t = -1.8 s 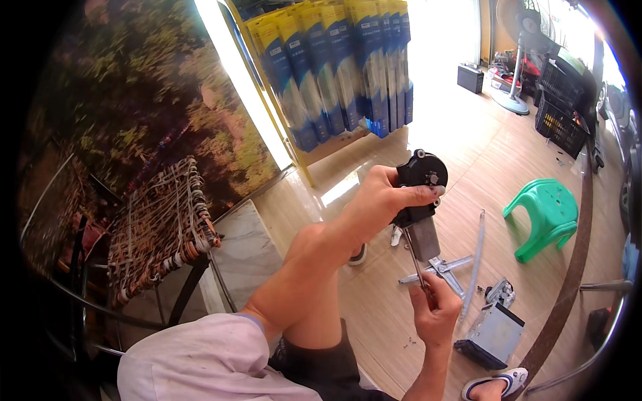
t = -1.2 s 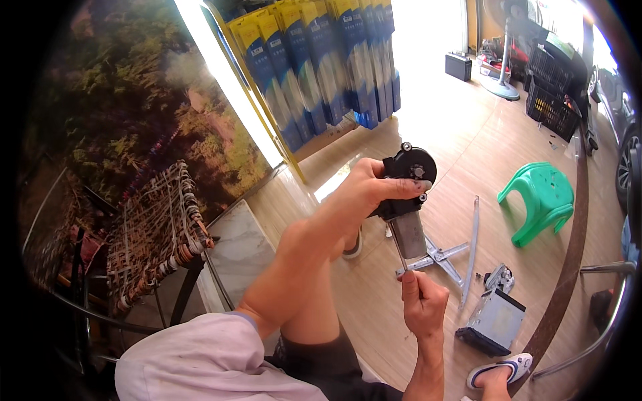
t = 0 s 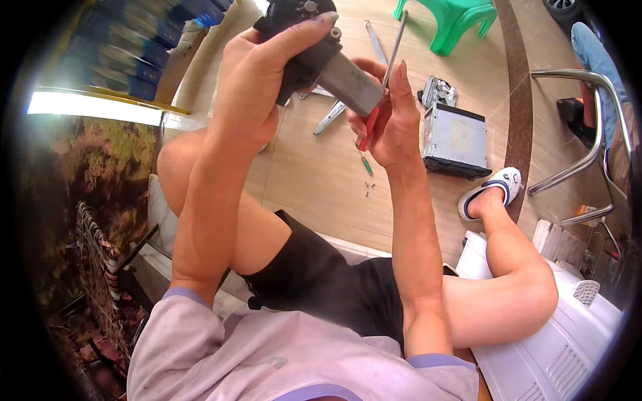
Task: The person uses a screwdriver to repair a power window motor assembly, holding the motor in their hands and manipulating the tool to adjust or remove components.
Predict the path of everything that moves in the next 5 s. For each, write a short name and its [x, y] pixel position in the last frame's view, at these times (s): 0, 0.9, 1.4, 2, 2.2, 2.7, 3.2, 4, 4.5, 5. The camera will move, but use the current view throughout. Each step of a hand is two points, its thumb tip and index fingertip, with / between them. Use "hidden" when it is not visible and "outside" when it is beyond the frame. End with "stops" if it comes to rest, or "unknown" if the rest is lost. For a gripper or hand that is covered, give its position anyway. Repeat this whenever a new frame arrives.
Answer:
black and silver power window motor: [319, 55] [348, 56] [342, 59] [339, 47] [317, 52] [317, 68] [314, 70] [360, 116] [371, 132] [368, 111]
red-handled screwdriver: [381, 98] [394, 78] [385, 75] [384, 68] [391, 97] [395, 159] [378, 169] [442, 81] [464, 73] [466, 73]
left hand: [324, 11]/[329, 24] [347, 21]/[354, 29] outside/[358, 13] outside/[334, 10] outside/[312, 9] outside/[311, 19] outside/[312, 15] [381, 37]/[396, 70] [414, 62]/[429, 81] [364, 32]/[409, 46]
right hand: [405, 51]/[349, 57] [383, 91]/[365, 70] [389, 83]/[352, 73] [391, 55]/[357, 47] [392, 67]/[363, 82] [386, 165]/[389, 164] [378, 178]/[383, 175] [426, 65]/[424, 63] [449, 53]/[437, 54] [421, 69]/[425, 55]

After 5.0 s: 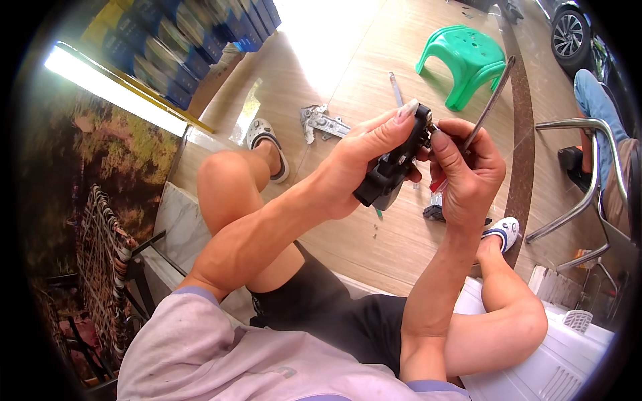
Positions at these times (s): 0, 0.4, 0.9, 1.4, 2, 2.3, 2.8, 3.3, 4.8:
left hand: [403, 104]/[430, 114] [398, 103]/[427, 116] [406, 107]/[430, 114] [408, 108]/[431, 114] [410, 110]/[431, 116] [412, 111]/[433, 118] [411, 111]/[432, 119] [411, 111]/[429, 124] [412, 113]/[423, 130]
right hand: [437, 135]/[441, 123] [434, 130]/[442, 120] [435, 131]/[444, 123] [440, 132]/[450, 125] [438, 129]/[446, 121] [437, 130]/[444, 122] [431, 132]/[441, 124] [427, 126]/[433, 124] [425, 125]/[428, 122]

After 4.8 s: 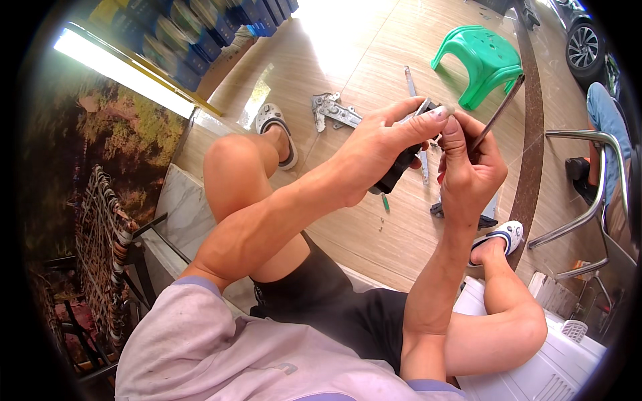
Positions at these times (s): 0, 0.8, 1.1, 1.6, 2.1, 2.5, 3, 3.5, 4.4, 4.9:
red-handled screwdriver: [478, 139] [478, 141] [480, 142] [476, 142] [476, 149] [477, 146] [424, 151] [374, 218] [388, 211] [387, 212]
right hand: [447, 121]/[449, 118] [454, 120]/[452, 117] [451, 121]/[449, 119] [453, 119]/[448, 115] [454, 119]/[450, 115] [458, 119]/[449, 117] [414, 138]/[409, 142] [370, 209]/[380, 201] [384, 212]/[393, 206] [385, 214]/[393, 211]

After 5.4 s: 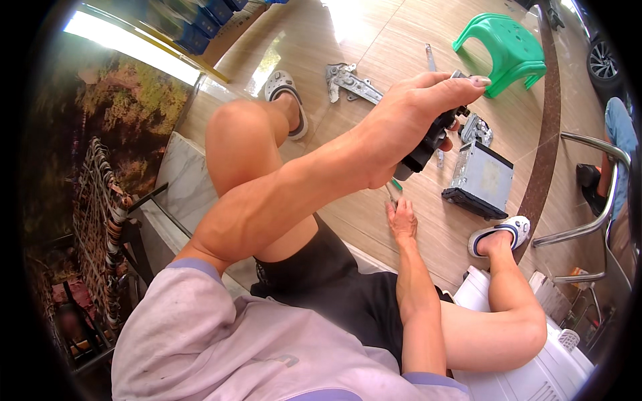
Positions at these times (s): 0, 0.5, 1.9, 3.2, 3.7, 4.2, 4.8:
red-handled screwdriver: [392, 198] [393, 204] [502, 144] [505, 156] [495, 151] [488, 147] [483, 140]
small silver screw: hidden hidden [483, 91] [477, 85] [471, 77] [469, 74] [465, 74]
small silver screw: hidden hidden [485, 123] [459, 127] [454, 117] [452, 110] [452, 106]
left hand: [479, 79]/[473, 104] [480, 78]/[473, 105] [473, 78]/[473, 117] [462, 68]/[467, 112] [458, 66]/[468, 103] [461, 62]/[463, 104] [456, 64]/[449, 96]
right hand: [388, 205]/[397, 203] [391, 209]/[396, 208] [491, 122]/[492, 118] [465, 136]/[482, 126] [455, 126]/[464, 114] [458, 121]/[458, 106] [454, 116]/[454, 106]

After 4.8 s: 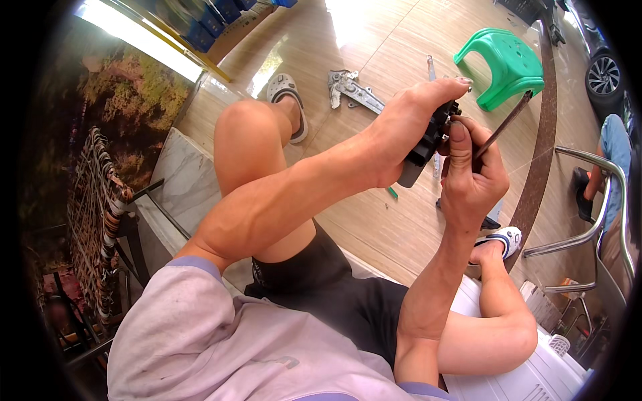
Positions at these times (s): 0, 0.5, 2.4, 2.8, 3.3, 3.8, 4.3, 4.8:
left hand: [460, 79]/[452, 109] [470, 86]/[465, 115] [472, 86]/[468, 113] [474, 89]/[469, 116] stops
right hand: [455, 128]/[455, 119] [457, 122]/[453, 130] [458, 127]/[458, 124] [463, 129]/[462, 125] [463, 127]/[463, 125] [465, 128]/[463, 127] stops

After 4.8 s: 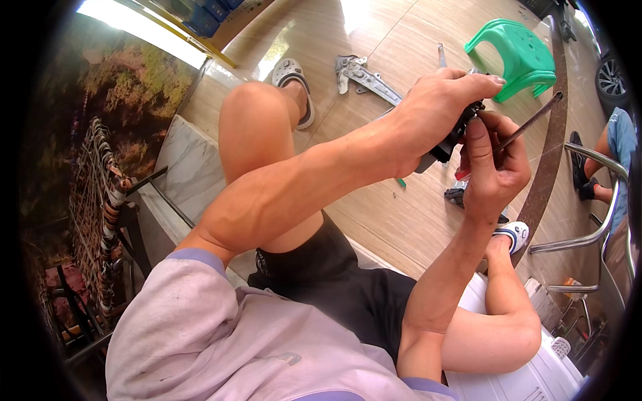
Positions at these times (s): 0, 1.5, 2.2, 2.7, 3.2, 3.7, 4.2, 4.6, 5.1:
black and silver power window motor: [453, 134] [452, 122] [453, 128] [450, 129] [453, 129] [460, 125] stops
red-handled screwdriver: [502, 146] [456, 168] [395, 189] [395, 191] [415, 189] [518, 157] stops
small silver screw: [394, 194] [394, 194] hidden hidden hidden [498, 122] [486, 123] [481, 128] [479, 124]
left hand: [493, 79]/[486, 102] [490, 70]/[483, 97] [498, 75]/[487, 98] [496, 77]/[487, 99] [497, 72]/[486, 100] [480, 58]/[490, 102] [478, 55]/[488, 98] stops
right hand: [484, 120]/[478, 115] [461, 117]/[456, 127] [393, 194]/[397, 190] [393, 197]/[396, 196] [415, 147]/[415, 147] [507, 127]/[508, 120] [486, 137]/[493, 125] stops

